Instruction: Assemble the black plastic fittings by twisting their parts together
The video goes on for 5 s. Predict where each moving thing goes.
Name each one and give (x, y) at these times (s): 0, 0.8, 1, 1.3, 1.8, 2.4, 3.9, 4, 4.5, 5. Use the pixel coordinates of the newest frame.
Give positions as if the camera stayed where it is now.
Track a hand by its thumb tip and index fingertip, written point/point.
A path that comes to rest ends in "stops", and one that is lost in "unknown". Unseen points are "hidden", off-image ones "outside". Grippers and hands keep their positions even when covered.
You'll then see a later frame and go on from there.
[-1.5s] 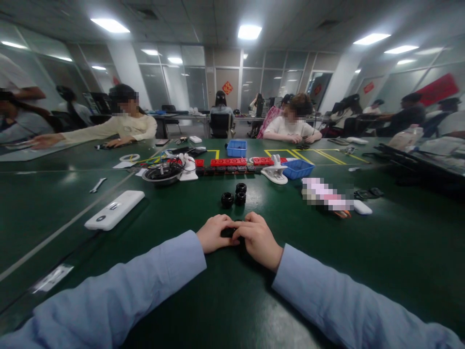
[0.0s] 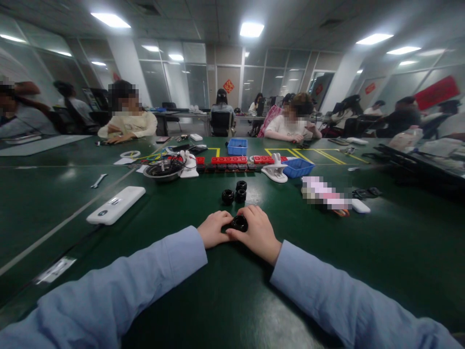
right hand: (229, 231)/(237, 218) (236, 232)/(231, 223) (238, 232)/(231, 224) (242, 230)/(232, 231) (237, 230)/(235, 239) (242, 224)/(232, 217) (236, 231)/(232, 223) (237, 231)/(231, 223) (239, 233)/(230, 224) (242, 231)/(231, 230)

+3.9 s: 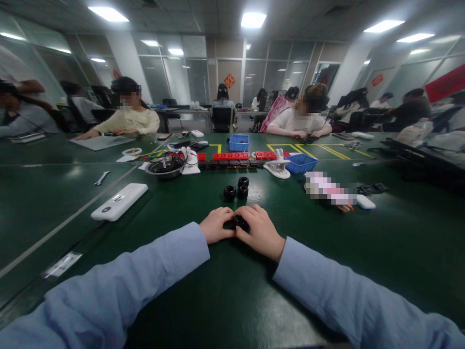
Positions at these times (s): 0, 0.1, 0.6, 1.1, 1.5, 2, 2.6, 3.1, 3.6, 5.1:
right hand: (239, 227)/(234, 219) (239, 228)/(234, 219) (242, 229)/(232, 220) (244, 227)/(233, 226) (240, 224)/(231, 226) (244, 223)/(231, 220) (232, 226)/(238, 213) (236, 225)/(235, 214) (240, 228)/(232, 217) (241, 219)/(243, 204)

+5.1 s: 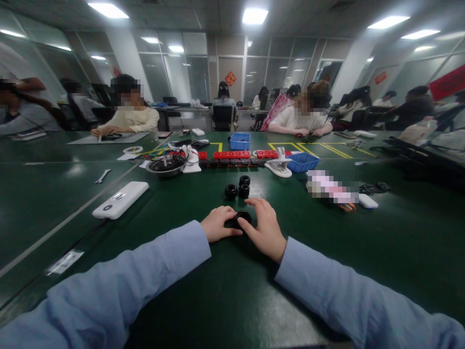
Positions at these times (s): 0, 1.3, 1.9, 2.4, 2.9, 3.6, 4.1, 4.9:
right hand: (242, 218)/(244, 203) (241, 226)/(236, 214) (250, 225)/(232, 218) (248, 220)/(234, 221) (246, 217)/(239, 207) (236, 225)/(241, 214) (240, 225)/(237, 215) (247, 227)/(234, 217)

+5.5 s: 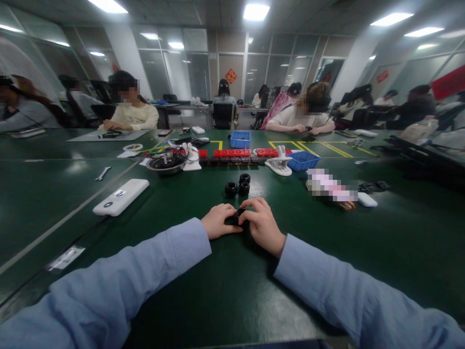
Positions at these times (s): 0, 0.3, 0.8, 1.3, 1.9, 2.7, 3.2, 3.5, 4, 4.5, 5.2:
right hand: (251, 217)/(239, 224) (251, 216)/(243, 219) (234, 224)/(242, 205) (236, 223)/(239, 211) (240, 224)/(235, 212) (252, 219)/(236, 219) (245, 214)/(243, 204) (234, 222)/(241, 204) (237, 221)/(237, 210) (240, 223)/(235, 212) (248, 218)/(233, 218)

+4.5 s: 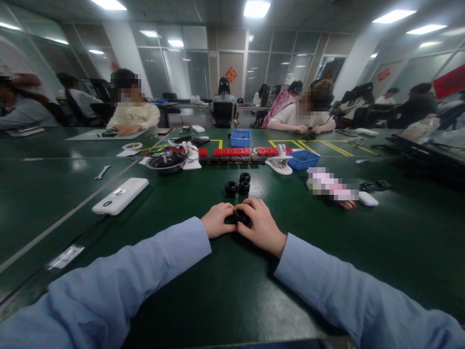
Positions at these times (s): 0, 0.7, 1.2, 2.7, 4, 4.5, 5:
right hand: (240, 222)/(235, 211) (249, 217)/(233, 217) (250, 217)/(236, 218) (241, 222)/(233, 213) (248, 213)/(244, 200) (238, 217)/(241, 201) (237, 219)/(240, 202)

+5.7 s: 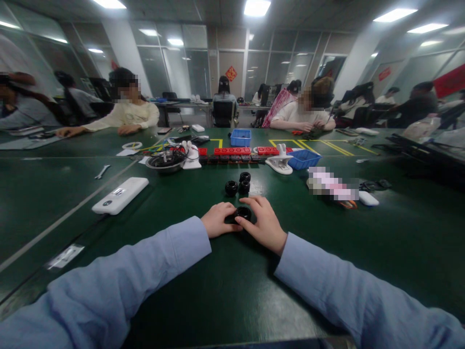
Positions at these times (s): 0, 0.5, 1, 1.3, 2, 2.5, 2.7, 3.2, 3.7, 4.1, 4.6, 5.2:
right hand: (237, 218)/(239, 203) (239, 218)/(235, 209) (237, 220)/(232, 212) (240, 221)/(232, 216) (242, 219)/(239, 231) (247, 219)/(239, 231) (245, 214)/(240, 206) (235, 220)/(242, 205) (236, 220)/(239, 209) (239, 221)/(238, 211) (245, 223)/(233, 215) (246, 218)/(237, 225)

